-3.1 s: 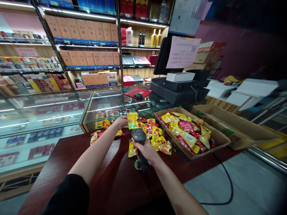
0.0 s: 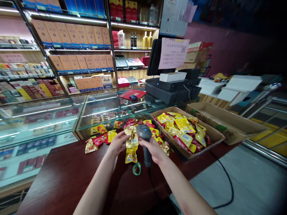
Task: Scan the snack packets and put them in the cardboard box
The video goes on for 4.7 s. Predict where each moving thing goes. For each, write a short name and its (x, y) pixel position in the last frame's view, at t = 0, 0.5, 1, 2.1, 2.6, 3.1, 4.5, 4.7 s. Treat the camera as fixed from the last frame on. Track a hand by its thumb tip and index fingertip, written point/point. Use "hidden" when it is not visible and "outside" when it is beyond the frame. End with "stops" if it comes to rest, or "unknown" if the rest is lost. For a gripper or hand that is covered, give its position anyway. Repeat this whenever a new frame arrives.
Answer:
gray handheld barcode scanner: (145, 141) (143, 144) (139, 149) (148, 135) (177, 126) (204, 120) (147, 148) (147, 146)
gold foil snack packet: (131, 136) (128, 124) (129, 125) (133, 132) (156, 121) (170, 125) stops
yellow snack packet: (131, 156) (131, 156) (131, 156) (131, 156) (131, 156) (131, 156) (132, 149) (131, 143)
left hand: (130, 135)/(129, 131) (128, 124)/(126, 120) (131, 124)/(128, 122) (134, 132)/(132, 128) (147, 108)/(157, 117) (166, 101)/(173, 112) (126, 143)/(127, 141) unknown
right hand: (139, 142)/(139, 139) (136, 145)/(135, 142) (132, 148)/(134, 149) (142, 133)/(141, 132) (169, 121)/(170, 120) (195, 115)/(195, 114) (141, 148)/(139, 145) (141, 145)/(140, 143)

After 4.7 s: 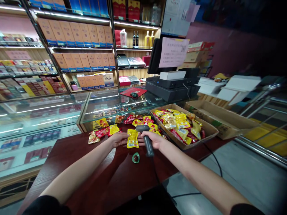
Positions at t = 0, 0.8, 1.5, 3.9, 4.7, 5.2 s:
gray handheld barcode scanner: (146, 137) (138, 136) (138, 138) (126, 130) (140, 129) (142, 130)
yellow snack packet: (132, 136) (130, 116) (130, 118) (180, 119) stops
small yellow snack packet: (114, 129) (114, 129) (114, 129) (113, 129) (131, 131) (129, 128)
right hand: (141, 137)/(140, 134) (131, 135)/(132, 135) (131, 138)/(133, 140) (121, 127)/(122, 127) (136, 129)/(135, 128) (137, 130)/(136, 128)

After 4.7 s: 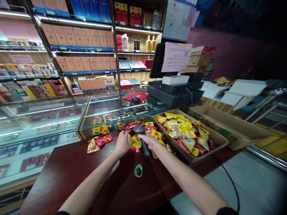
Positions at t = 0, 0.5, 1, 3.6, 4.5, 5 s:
gray handheld barcode scanner: (143, 138) (144, 139) (146, 139) (215, 117) (149, 142) (146, 146)
small yellow snack packet: (133, 140) (131, 138) hidden (194, 118) (187, 129) (187, 129)
left hand: (133, 142)/(132, 132) (133, 138)/(129, 137) unknown
right hand: (138, 138)/(137, 137) (139, 139)/(138, 137) (140, 138)/(139, 136) (206, 111)/(210, 112) (143, 139)/(146, 139) (142, 142)/(142, 140)

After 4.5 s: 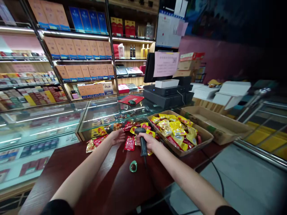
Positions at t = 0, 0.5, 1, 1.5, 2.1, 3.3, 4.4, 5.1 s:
gray handheld barcode scanner: (142, 140) (140, 143) (139, 144) (138, 143) (137, 147) (136, 145) (204, 118) (157, 144)
red snack packet: (130, 143) (130, 143) (129, 140) (127, 137) (125, 130) (126, 130) (186, 126) (186, 126)
left hand: (122, 129)/(126, 132) (128, 139)/(127, 136) (128, 139)/(125, 134) (127, 133)/(124, 130) (126, 130)/(124, 130) (127, 131)/(126, 131) (177, 112)/(177, 114) (131, 139)/(131, 138)
right hand: (137, 137)/(140, 136) (136, 140)/(136, 139) (136, 140)/(135, 137) (135, 141)/(133, 137) (132, 144)/(131, 143) (131, 142)/(130, 141) (196, 115)/(196, 114) (151, 143)/(150, 141)

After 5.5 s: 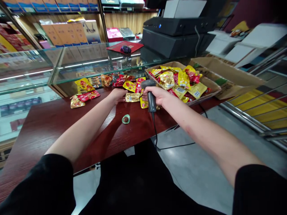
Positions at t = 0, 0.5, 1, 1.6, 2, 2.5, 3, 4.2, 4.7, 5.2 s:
gray handheld barcode scanner: (150, 94) (147, 90) (177, 136) (177, 134) (175, 131) (176, 131) (182, 116) (134, 75) (127, 80) (121, 83)
gold foil snack packet: (133, 97) (133, 99) (159, 110) (156, 106) (156, 108) (157, 109) (159, 111) hidden hidden hidden
pale gold and orange snack packet: (77, 102) (77, 102) (77, 102) (77, 102) (77, 102) (77, 102) (77, 102) (77, 102) (84, 103) (97, 101)
long red snack packet: (89, 96) (89, 96) (89, 96) (89, 96) (89, 96) (89, 96) (89, 96) (89, 96) (93, 95) (106, 99)
large yellow and red snack packet: (84, 85) (84, 85) (84, 85) (84, 85) (84, 85) (84, 85) (84, 85) (84, 85) (88, 85) (105, 88)
left hand: (129, 92)/(128, 91) (131, 95)/(130, 95) (152, 104)/(152, 102) (159, 107)/(158, 104) (159, 108)/(158, 106) (160, 108)/(159, 107) (164, 107)/(163, 108) (79, 85)/(78, 86) (91, 87)/(87, 88) (110, 90)/(110, 86)
right hand: (143, 93)/(144, 92) (140, 91)/(139, 90) (166, 136)/(166, 135) (166, 133)/(165, 138) (165, 130)/(164, 136) (165, 130)/(165, 136) (173, 116)/(169, 109) (127, 75)/(128, 73) unknown

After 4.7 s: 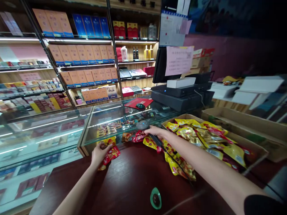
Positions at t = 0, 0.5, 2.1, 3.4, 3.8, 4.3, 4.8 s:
gray handheld barcode scanner: (149, 141) (142, 143) (201, 191) (194, 164) (183, 173) (179, 167) (182, 169)
pale gold and orange snack packet: (102, 165) (116, 163) (137, 184) (137, 184) (137, 184) hidden hidden
long red snack packet: (112, 155) (125, 159) (143, 174) (143, 174) (143, 174) (143, 174) hidden
large yellow and red snack packet: (109, 142) (124, 145) (141, 162) hidden hidden hidden hidden
gold and orange snack packet: (187, 171) hidden (171, 173) (164, 133) (163, 134) (157, 129) (159, 134)
left hand: (111, 145)/(107, 145) (129, 147)/(129, 142) (181, 186)/(175, 171) (172, 138)/(165, 136) (172, 138)/(165, 134) (163, 130)/(160, 130) (167, 135)/(162, 135)

